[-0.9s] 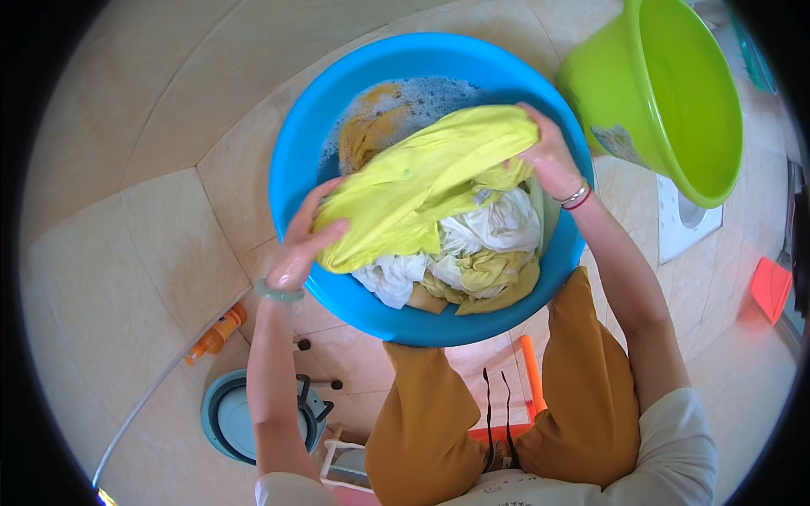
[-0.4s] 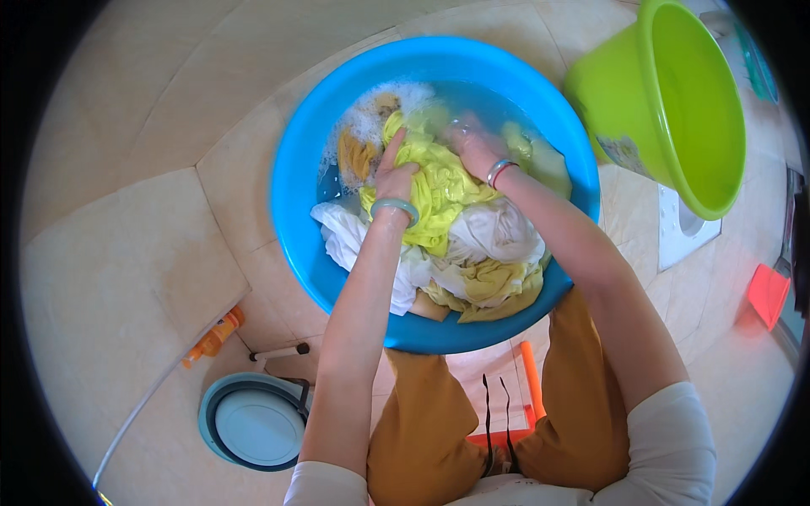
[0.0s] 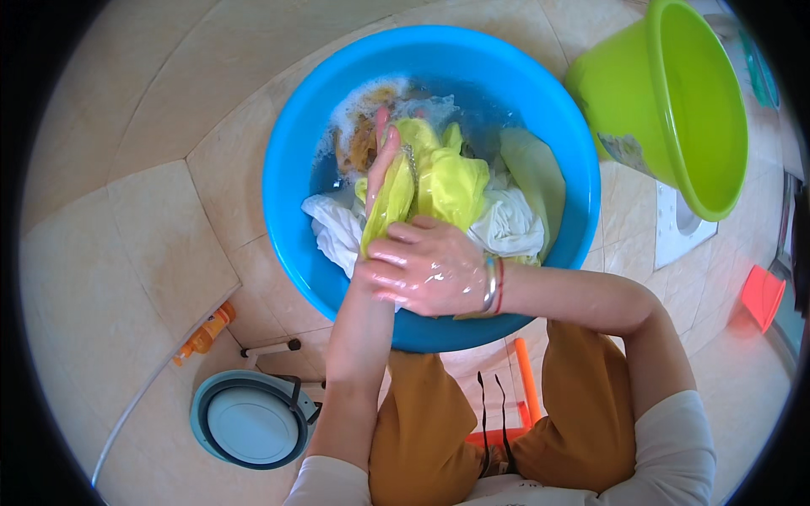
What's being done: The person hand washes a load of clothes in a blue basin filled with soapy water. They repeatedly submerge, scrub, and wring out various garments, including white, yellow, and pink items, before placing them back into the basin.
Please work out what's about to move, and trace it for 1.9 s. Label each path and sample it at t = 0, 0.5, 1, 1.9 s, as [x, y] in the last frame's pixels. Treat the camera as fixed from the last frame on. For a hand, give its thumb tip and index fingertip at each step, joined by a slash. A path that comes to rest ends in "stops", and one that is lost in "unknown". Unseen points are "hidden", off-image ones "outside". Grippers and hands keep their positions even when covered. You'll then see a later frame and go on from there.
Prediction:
bright yellow garment: [428, 183] [444, 171] [434, 170] [416, 211]
left hand: [383, 133]/[400, 112] [394, 148]/[404, 132] [385, 133]/[386, 117] [369, 171]/[398, 164]
right hand: [384, 278]/[374, 265] [373, 187]/[383, 185] [458, 132]/[456, 114] [409, 154]/[422, 155]

